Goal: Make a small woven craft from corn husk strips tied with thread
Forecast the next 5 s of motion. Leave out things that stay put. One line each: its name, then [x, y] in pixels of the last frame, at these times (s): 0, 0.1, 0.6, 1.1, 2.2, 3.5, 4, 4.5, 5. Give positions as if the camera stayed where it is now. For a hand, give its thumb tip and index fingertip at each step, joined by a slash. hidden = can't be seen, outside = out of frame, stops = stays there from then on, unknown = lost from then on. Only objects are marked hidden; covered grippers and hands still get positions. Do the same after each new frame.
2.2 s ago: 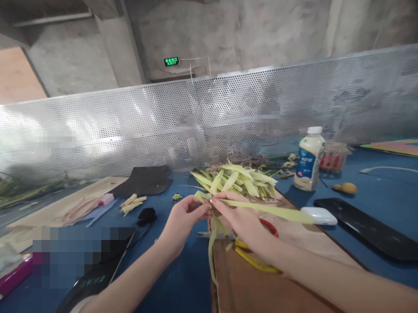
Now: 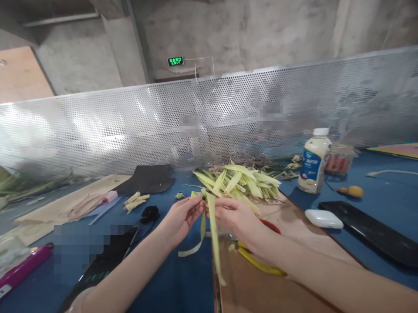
woven corn husk strip piece: [208, 200] [208, 200] [208, 204] [210, 204] [215, 206] [220, 204] [215, 206] [213, 208] [210, 206]
left hand: [201, 199]/[203, 198] [202, 199]/[204, 198] [205, 202]/[204, 204] [208, 205]/[209, 206] [209, 200]/[213, 210] [215, 203]/[225, 210] [229, 218]/[227, 210] [226, 214]/[225, 211] [216, 207]/[211, 211]
right hand: [212, 209]/[210, 204] [213, 205]/[206, 199] [213, 222]/[219, 183] [213, 226]/[214, 186] [222, 195]/[216, 203] [224, 193]/[234, 209] [219, 200]/[225, 211] [222, 196]/[229, 212] [224, 200]/[228, 190]

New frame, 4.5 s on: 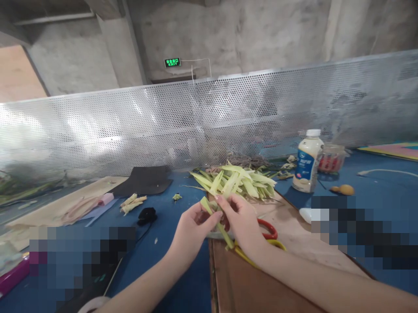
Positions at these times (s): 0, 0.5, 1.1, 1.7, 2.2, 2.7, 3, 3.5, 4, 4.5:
woven corn husk strip piece: [210, 208] [207, 207] [196, 208] [207, 205] [208, 212] [202, 216] [202, 217] [204, 219] [208, 213] [209, 213]
left hand: [223, 214]/[221, 211] [213, 207]/[208, 212] [200, 200]/[195, 208] [215, 210]/[208, 210] [217, 210]/[210, 212] [206, 206]/[205, 208] [209, 206]/[206, 208] [212, 211]/[209, 211] [214, 212]/[213, 214] [210, 205]/[214, 210]
right hand: [219, 196]/[226, 212] [220, 201]/[225, 190] [220, 212]/[217, 204] [218, 200]/[213, 185] [220, 196]/[211, 198] [213, 222]/[203, 219] [208, 221]/[205, 211] [210, 220]/[207, 221] [215, 203]/[218, 210] [215, 206]/[213, 208]

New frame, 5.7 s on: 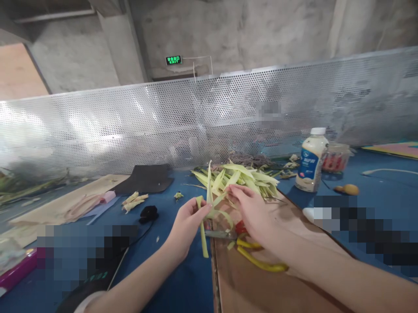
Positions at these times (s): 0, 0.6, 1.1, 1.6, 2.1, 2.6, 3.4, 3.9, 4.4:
left hand: [210, 205]/[208, 211] [212, 206]/[210, 210] [205, 201]/[204, 206] [213, 208]/[211, 209] [217, 212]/[213, 213] [219, 215]/[214, 215] [214, 210]/[215, 214] [210, 203]/[210, 213] [202, 196]/[204, 208]
right hand: [231, 188]/[230, 188] [233, 188]/[226, 177] [232, 194]/[229, 193] [233, 206]/[230, 207] [220, 205]/[225, 210] [212, 208]/[220, 212] [212, 208]/[221, 214] [212, 207]/[215, 210] unknown

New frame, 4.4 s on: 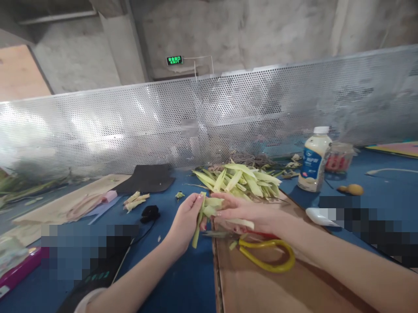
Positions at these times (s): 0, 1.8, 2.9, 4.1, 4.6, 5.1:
woven corn husk strip piece: [208, 207] [213, 195] [230, 218] [227, 214] [233, 215] [234, 214]
left hand: [204, 195]/[205, 207] [194, 189]/[192, 194] [225, 214]/[221, 218] [217, 205]/[213, 209] [223, 216]/[222, 211] [223, 217]/[227, 207]

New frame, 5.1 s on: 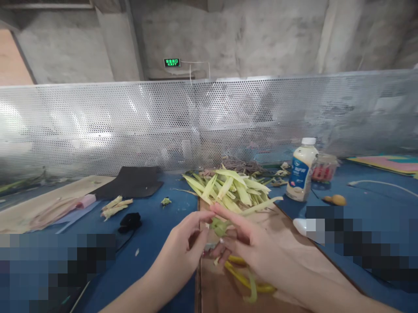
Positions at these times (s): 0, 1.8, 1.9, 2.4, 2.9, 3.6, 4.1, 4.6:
woven corn husk strip piece: [219, 227] [214, 230] [215, 231] [212, 238] [212, 234] [212, 236] [212, 232] [213, 232]
left hand: [208, 230]/[213, 218] [215, 240]/[220, 224] [214, 240]/[221, 227] [220, 250]/[217, 238] [220, 241]/[211, 230] [219, 242]/[220, 234] [219, 235]/[218, 227] [216, 232]/[215, 227]
right hand: [222, 239]/[213, 207] [223, 253]/[219, 202] [222, 256]/[219, 203] [229, 236]/[219, 235] [227, 237]/[223, 241] [227, 239]/[222, 244] [230, 234]/[218, 229] [228, 233]/[217, 230]

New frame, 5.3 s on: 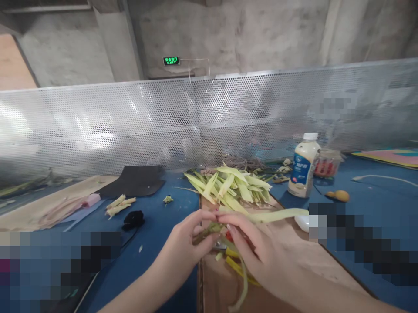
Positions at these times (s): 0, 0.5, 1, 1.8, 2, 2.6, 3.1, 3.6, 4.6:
woven corn husk strip piece: [214, 229] [213, 232] [212, 233] [211, 232] [211, 232] [208, 224] [207, 228] [207, 229] [203, 236]
left hand: [219, 234]/[219, 224] [225, 239]/[224, 232] [219, 236]/[218, 239] [221, 237]/[219, 244] [221, 237]/[218, 245] [216, 228]/[217, 228] [216, 232]/[216, 223] [204, 211]/[214, 217] [204, 209]/[207, 209]
right hand: [233, 231]/[220, 223] [234, 233]/[218, 216] [234, 233]/[219, 224] [235, 232]/[217, 217] [238, 229]/[219, 214] [242, 218]/[230, 195] [217, 259]/[213, 274] [215, 259]/[227, 278] [217, 277]/[232, 290]

